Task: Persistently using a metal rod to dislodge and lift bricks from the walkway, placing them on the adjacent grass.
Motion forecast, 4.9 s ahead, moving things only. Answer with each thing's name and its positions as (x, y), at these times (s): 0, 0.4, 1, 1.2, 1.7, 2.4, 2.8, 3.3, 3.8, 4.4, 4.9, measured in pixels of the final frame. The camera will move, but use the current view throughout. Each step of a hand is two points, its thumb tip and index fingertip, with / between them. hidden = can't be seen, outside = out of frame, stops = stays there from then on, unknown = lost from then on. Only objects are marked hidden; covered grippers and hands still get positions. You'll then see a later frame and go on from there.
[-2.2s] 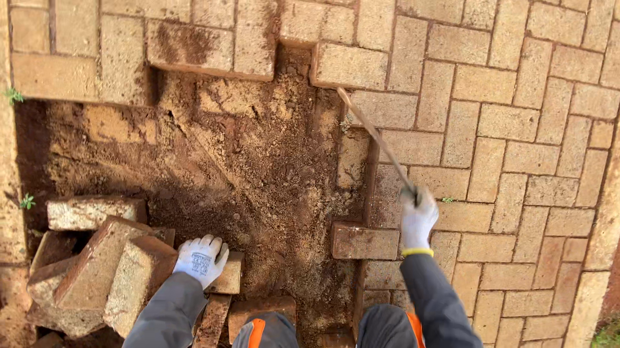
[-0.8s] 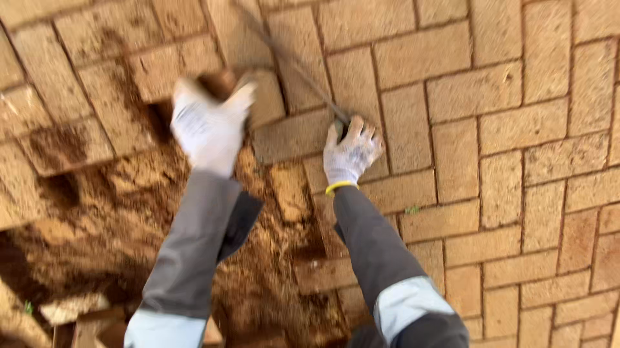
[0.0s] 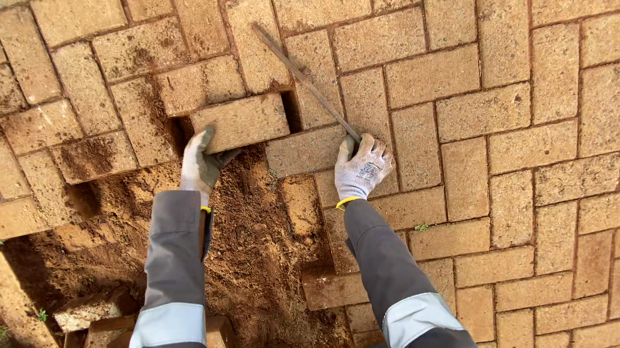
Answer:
metal rod: (307, 83) (308, 80) (313, 83) (321, 99) (307, 73) (317, 80) (316, 83) (315, 86) (317, 79) (314, 76) (322, 77)
tan paving brick: (242, 122) (250, 117) (239, 116) (185, 173) (113, 322) (191, 277) (207, 300) (227, 311) stops
left hand: (204, 129)/(212, 125) (260, 126)/(214, 126) (232, 129)/(191, 129) (161, 204)/(166, 201) outside (215, 285)/(178, 266) (208, 300)/(201, 274) (200, 312)/(199, 295) (205, 266)/(208, 276) (207, 266)/(212, 275) (209, 267)/(216, 279)

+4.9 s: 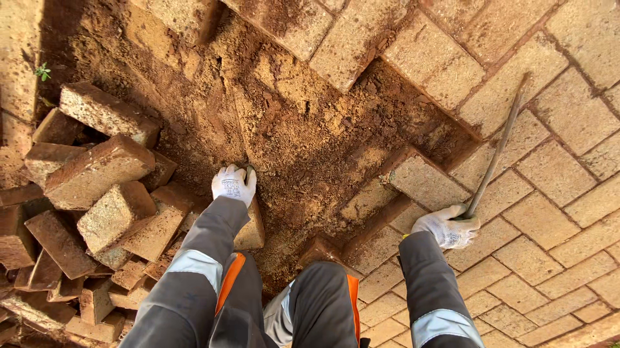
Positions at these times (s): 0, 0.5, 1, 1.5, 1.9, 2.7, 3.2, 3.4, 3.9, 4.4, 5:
metal rod: (502, 147) (504, 149) (322, 146) (310, 181) (315, 152) (317, 152) (313, 142) (302, 154) (321, 143) (315, 150) (319, 152)
right hand: (465, 212)/(478, 222) (467, 212)/(478, 221) (318, 214)/(301, 223) (294, 226)/(282, 228) (298, 207)/(285, 212) (304, 209)/(286, 214) (297, 190)/(280, 199) (293, 185)/(283, 200) (312, 179)/(301, 182) (301, 202)/(292, 200) (318, 193)/(311, 199)

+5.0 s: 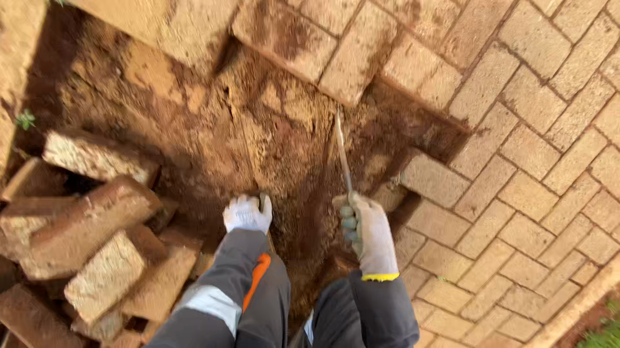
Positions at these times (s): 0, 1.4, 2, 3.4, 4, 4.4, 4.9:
metal rod: (344, 158) (369, 140) (362, 152) (515, 117) (511, 122) (501, 123) (509, 123)
paving brick with muddy edge: (358, 53) (362, 55) (360, 56) (356, 49) (420, 17) outside (374, 106)
left hand: (267, 201)/(258, 211) (268, 190)/(260, 200) (270, 201)/(258, 207) (267, 192)/(255, 205) (480, 21)/(452, 3) (429, 15)/outside (413, 146)/(376, 89)
right hand: (351, 197)/(341, 205) (379, 177)/(369, 183) (369, 190)/(365, 190) (478, 173)/(488, 174) (477, 175)/(489, 176) (466, 178)/(478, 180) (478, 173)/(486, 175)

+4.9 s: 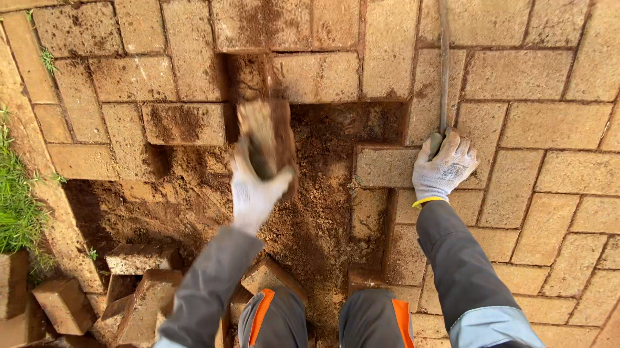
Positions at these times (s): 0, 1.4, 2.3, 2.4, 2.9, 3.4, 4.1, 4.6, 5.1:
metal rod: (445, 68) (443, 93) (446, 83) (445, 82) (432, 74) (287, 182) (262, 173) (267, 175) (247, 162)
paving brick with muddy edge: (268, 143) (289, 302) stops
cracked tan paving brick: (315, 77) (313, 118) (318, 239) (316, 245) (300, 260) stops
paving brick with dark soil stain: (184, 124) (184, 124) (184, 124) (184, 124) (184, 124) (184, 124) (186, 122) (199, 115) (222, 240)
left hand: (292, 176)/(243, 139) (306, 101)/(274, 84) (335, 237)/(291, 231) (335, 248)/(287, 240) (249, 236)/(239, 236) (267, 242)/(263, 248) (195, 218)/(196, 205) (175, 137)/(192, 133) (225, 267)/(203, 259)
right hand: (437, 141)/(449, 138) (436, 143)/(449, 140) (439, 143)/(449, 138) (437, 143)/(448, 139) (446, 166)/(449, 187) (319, 211)/(326, 213) (295, 209)/(301, 206) (291, 210)/(302, 211) (284, 203)/(299, 208)

